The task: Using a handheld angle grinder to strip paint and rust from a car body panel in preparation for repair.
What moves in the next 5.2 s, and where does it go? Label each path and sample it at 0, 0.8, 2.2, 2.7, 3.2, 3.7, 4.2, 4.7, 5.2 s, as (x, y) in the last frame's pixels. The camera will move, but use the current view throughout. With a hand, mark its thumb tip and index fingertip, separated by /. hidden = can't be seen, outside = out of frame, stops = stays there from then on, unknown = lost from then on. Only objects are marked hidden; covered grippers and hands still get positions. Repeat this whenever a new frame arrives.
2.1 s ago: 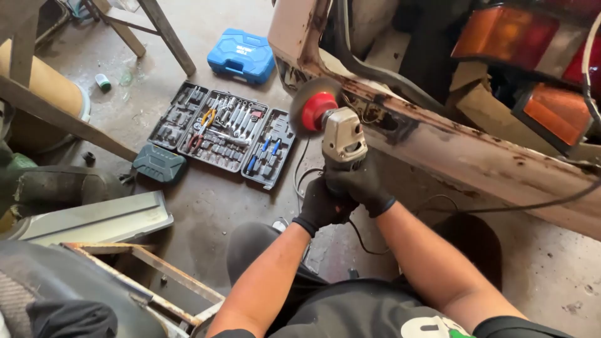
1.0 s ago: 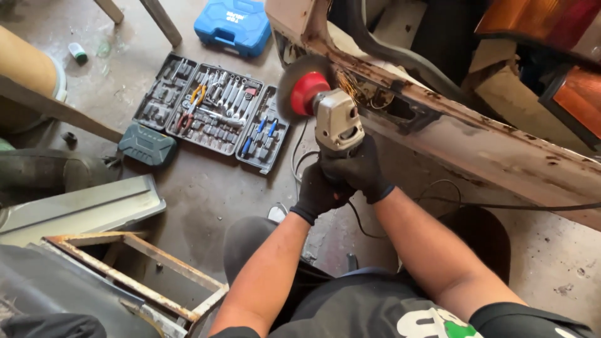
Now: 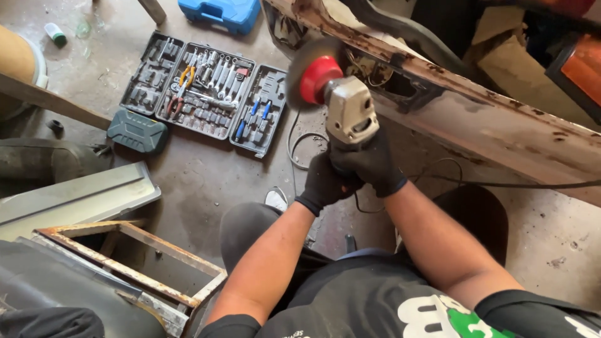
angle grinder with red wire cup brush: (350, 116) (373, 118) (336, 101) (344, 106) (345, 106) (357, 103) (323, 89) (320, 82) (320, 87)
left hand: (355, 189)/(344, 171) (369, 185)/(351, 143) (350, 174)/(338, 158) (352, 180)/(340, 164) (354, 183)/(342, 165) (362, 183)/(346, 153) (346, 166)/(327, 146) (342, 153)/(328, 149) (338, 156)/(326, 152)
right hand: (328, 156)/(339, 133) (327, 151)/(339, 128) (316, 140)/(326, 123) (320, 144)/(334, 119) (326, 149)/(336, 128) (317, 140)/(324, 123) (313, 135)/(319, 111) (308, 131)/(314, 111) (306, 132)/(316, 111)

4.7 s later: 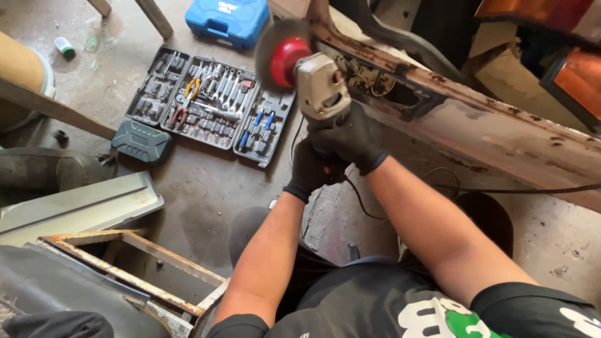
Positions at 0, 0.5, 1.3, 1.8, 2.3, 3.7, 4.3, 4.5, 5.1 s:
angle grinder with red wire cup brush: (321, 92) (322, 97) (326, 93) (321, 85) (319, 90) (325, 76) (312, 77) (312, 81) (313, 76)
left hand: (342, 160)/(329, 156) (339, 162)/(327, 159) (339, 155)/(330, 155) (338, 151)/(326, 149) (337, 157)/(329, 155) (348, 150)/(328, 137) (333, 153)/(317, 143) (326, 154)/(311, 148) (311, 157)/(293, 143)
right hand: (310, 138)/(316, 119) (308, 139)/(318, 119) (312, 136)/(320, 121) (308, 117)/(314, 104) (316, 131)/(314, 101) (305, 125)/(310, 116) (293, 122)/(298, 112) (291, 126)/(298, 113) (294, 117)/(298, 109)

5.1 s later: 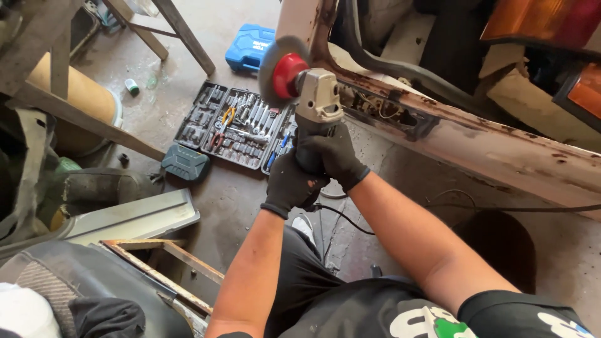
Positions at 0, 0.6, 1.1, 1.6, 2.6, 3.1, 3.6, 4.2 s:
angle grinder with red wire cup brush: (318, 101) (314, 106) (299, 80) (295, 76) (301, 74) (298, 70) (297, 71) (320, 158)
left hand: (322, 175)/(306, 163) (327, 181)/(311, 165) (303, 161)/(291, 145) (303, 161)/(291, 142) (305, 159)/(295, 144) (303, 158)/(296, 143) (301, 157)/(294, 140) (341, 233)/(330, 209)
right hand: (299, 140)/(303, 133) (295, 146)/(302, 141) (276, 118)/(284, 115) (275, 116)/(281, 111) (279, 111)/(286, 106) (277, 113)/(285, 104) (277, 118)/(281, 111) (307, 198)/(312, 189)

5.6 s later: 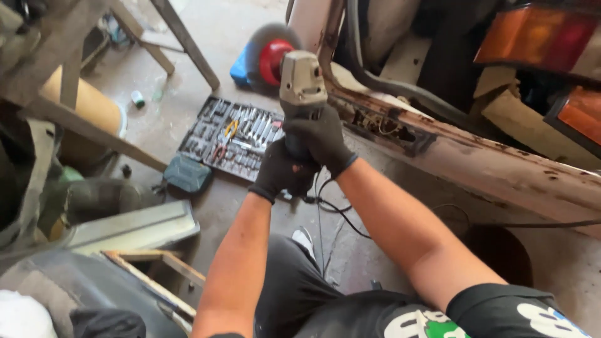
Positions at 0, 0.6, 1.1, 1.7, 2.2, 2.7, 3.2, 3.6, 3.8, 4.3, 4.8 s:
angle grinder with red wire cup brush: (302, 84) (308, 88) (300, 151) (314, 94) (313, 81) (316, 78) (308, 69) (301, 162) (311, 188) (332, 190) (351, 186)
left hand: (310, 167)/(299, 152) (312, 169)/(300, 152) (314, 218)/(309, 203) (321, 175)/(309, 159) (317, 164)/(309, 148) (318, 162)/(308, 142) (312, 152)/(305, 138) (321, 220)/(315, 201) (338, 244)/(333, 227) (349, 258)/(345, 234) (377, 260)/(362, 239)
right hand: (283, 124)/(293, 113) (287, 125)/(292, 119) (291, 187)/(293, 173) (294, 133)/(303, 123) (291, 119)/(298, 109) (296, 117)/(304, 107) (288, 110)/(298, 98) (290, 202)/(295, 178) (299, 230)/(308, 207) (317, 233)/(329, 213) (328, 222)/(344, 199)

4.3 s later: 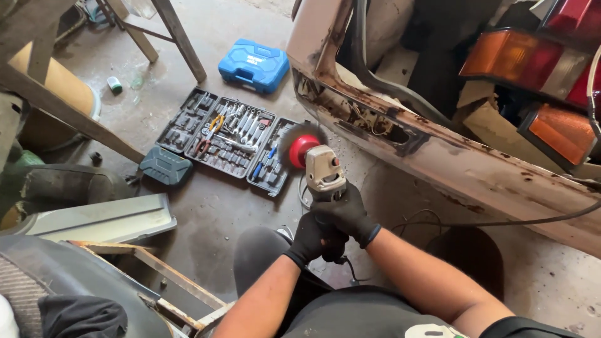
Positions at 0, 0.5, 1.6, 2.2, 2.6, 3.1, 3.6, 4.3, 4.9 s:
angle grinder with red wire cup brush: (325, 173) (343, 171) (317, 107) (303, 93) (323, 128) (370, 196) (380, 191) (391, 182) (401, 175)
left hand: (335, 240)/(331, 220) (361, 242)/(347, 224) (334, 184)/(321, 171) (334, 171)/(323, 163) (341, 211)/(332, 197) (369, 270)/(355, 241) (384, 270)/(371, 243) (354, 245)/(338, 226) (412, 268)/(399, 237)
right hand: (311, 208)/(323, 190) (320, 201)/(336, 182) (294, 137)/(306, 130) (286, 128)/(299, 114) (298, 162)/(313, 149) (338, 236)/(351, 227) (349, 233)/(363, 225) (388, 202)/(392, 190) (374, 232)/(373, 216)

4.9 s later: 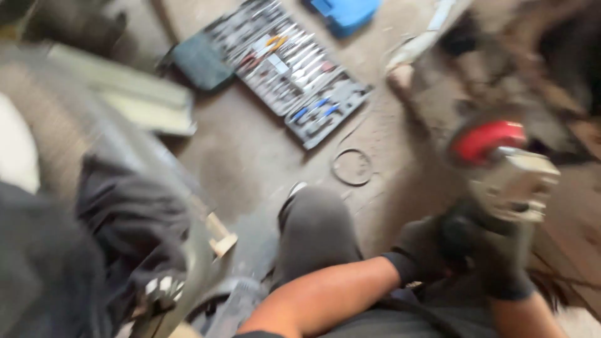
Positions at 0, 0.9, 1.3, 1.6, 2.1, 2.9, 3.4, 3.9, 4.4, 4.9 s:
angle grinder with red wire cup brush: (507, 188) (485, 192) (488, 194) (488, 190) (438, 178) (453, 155) (466, 147) (456, 142) (458, 144) (449, 144)
left hand: (456, 275)/(448, 242) (460, 258)/(460, 211) (457, 255)/(457, 211) (454, 252)/(452, 208) (432, 252)/(430, 214) (447, 237)/(442, 204) (450, 231)/(444, 201) (449, 225)/(441, 196) (442, 219)/(433, 192) (426, 216)/(419, 192)
right hand: (463, 230)/(471, 215) (440, 219)/(454, 219) (442, 218)/(455, 222) (445, 218)/(458, 222) (409, 207)/(426, 200) (429, 182)/(443, 174) (444, 171)/(457, 163) (438, 170)/(450, 163) (437, 170)/(452, 163) (425, 171)/(439, 160)

